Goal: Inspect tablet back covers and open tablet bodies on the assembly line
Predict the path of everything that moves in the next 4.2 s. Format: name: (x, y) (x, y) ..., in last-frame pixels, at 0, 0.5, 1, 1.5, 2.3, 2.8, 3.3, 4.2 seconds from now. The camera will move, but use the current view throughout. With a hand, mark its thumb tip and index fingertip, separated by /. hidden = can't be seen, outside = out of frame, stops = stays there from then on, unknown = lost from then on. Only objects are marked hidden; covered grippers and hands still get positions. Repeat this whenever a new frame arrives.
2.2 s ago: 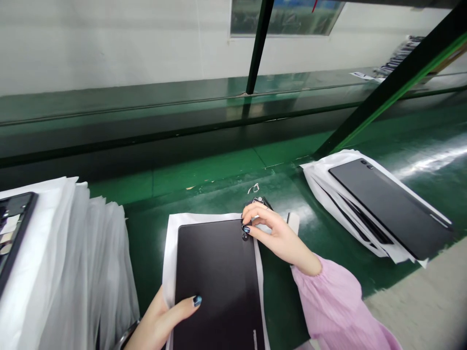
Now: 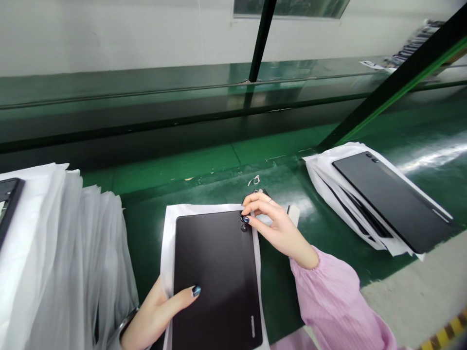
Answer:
white foam sleeve: (169, 254) (169, 253) (168, 254) (160, 253) (157, 261) hidden hidden (167, 249)
left hand: (196, 280)/(198, 257) (197, 280)/(199, 257) (196, 282)/(199, 261) (195, 280)/(194, 248) (188, 289)/(195, 261) unknown
right hand: (248, 216)/(244, 219) (247, 217)/(245, 221) (247, 218)/(248, 222) (251, 215)/(252, 221) (273, 221)/(272, 226) (274, 222)/(273, 227) (267, 212)/(269, 219) (241, 231)/(240, 239)

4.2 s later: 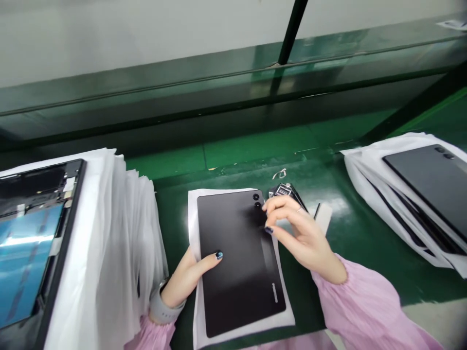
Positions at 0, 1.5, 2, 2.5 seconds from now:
left hand: (220, 249)/(220, 224) (221, 257)/(225, 236) stops
right hand: (269, 224)/(268, 231) (273, 201)/(273, 206) (275, 200)/(275, 206) (274, 208)/(263, 205)

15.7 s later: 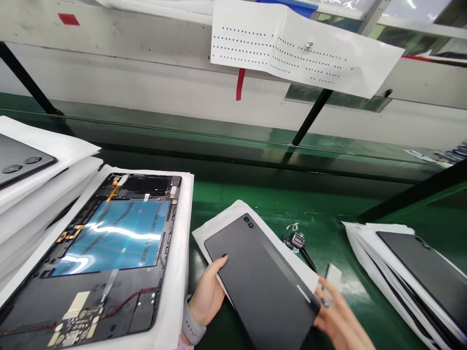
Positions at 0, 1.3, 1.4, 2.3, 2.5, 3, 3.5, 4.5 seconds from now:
black tablet back cover: (261, 284) (274, 286) (269, 287) (261, 298) (257, 305) (258, 306) (253, 310) (254, 296)
white foam sleeve: (204, 245) (228, 290) (227, 291) (219, 260) (217, 262) (217, 262) (212, 264) (214, 254)
left hand: (226, 255)/(231, 249) (228, 247)/(235, 250) (230, 248)/(236, 250) (231, 270)/(226, 274) (227, 276)/(221, 275) (227, 273)/(222, 278) (215, 282)/(209, 281) (224, 263)/(224, 262)

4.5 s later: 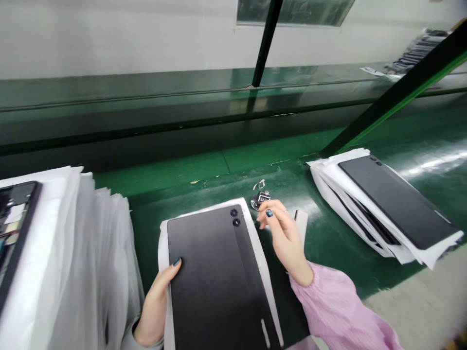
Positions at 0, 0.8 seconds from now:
black tablet back cover: (219, 282) (210, 261)
white foam sleeve: (163, 258) (184, 341)
left hand: (178, 262)/(180, 260) (169, 250)/(188, 240)
right hand: (267, 210)/(261, 228) (266, 250)/(238, 244)

